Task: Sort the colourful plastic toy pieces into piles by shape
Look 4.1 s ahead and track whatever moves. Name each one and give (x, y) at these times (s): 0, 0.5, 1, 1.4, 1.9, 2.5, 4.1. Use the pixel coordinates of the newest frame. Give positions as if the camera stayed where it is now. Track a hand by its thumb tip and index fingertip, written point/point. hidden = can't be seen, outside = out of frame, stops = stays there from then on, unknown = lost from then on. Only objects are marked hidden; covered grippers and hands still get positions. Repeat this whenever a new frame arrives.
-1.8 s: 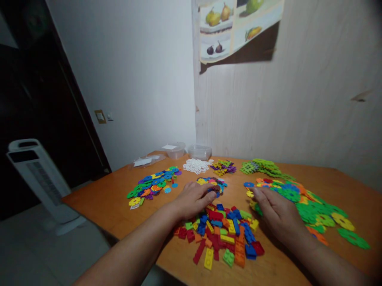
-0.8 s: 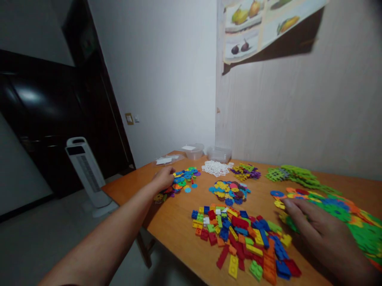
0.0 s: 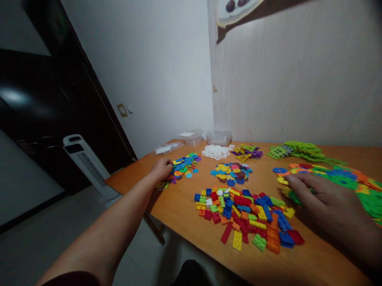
yellow flower-shaped disc: hidden hidden hidden (186, 159) (266, 183) (332, 170) (315, 174)
left hand: (171, 167)/(172, 167) (178, 169)/(180, 164) (177, 164)/(178, 165) (184, 158)/(187, 158) (260, 180)/(263, 183) (217, 152)/(217, 154) (191, 166)/(192, 164)
right hand: (288, 181)/(285, 184) (285, 183)/(283, 187) (284, 183)/(283, 186) (283, 184)/(279, 184) (272, 188)/(264, 189) (342, 167)/(341, 182) (316, 174)/(320, 180)

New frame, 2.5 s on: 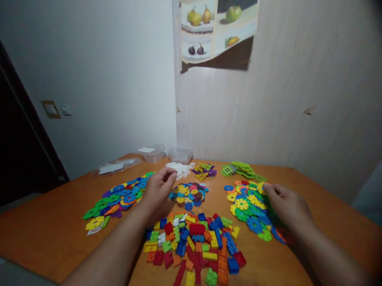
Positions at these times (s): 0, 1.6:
yellow flower-shaped disc: (261, 188) (253, 192)
left hand: (177, 175)/(177, 176) (149, 190)/(150, 187)
right hand: (266, 185)/(267, 196) (253, 192)/(256, 196)

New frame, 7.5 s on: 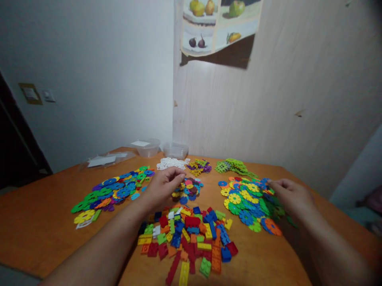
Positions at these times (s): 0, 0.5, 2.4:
left hand: (186, 177)/(185, 180) (177, 169)/(175, 174) (145, 182)/(149, 181)
right hand: (267, 181)/(270, 192) (264, 191)/(270, 200) (245, 191)/(245, 192)

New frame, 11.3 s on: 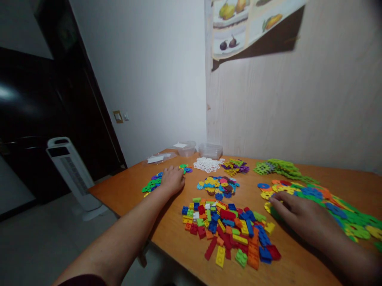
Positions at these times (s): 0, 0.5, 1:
left hand: (184, 178)/(182, 179) (182, 174)/(180, 176) (181, 165)/(179, 167)

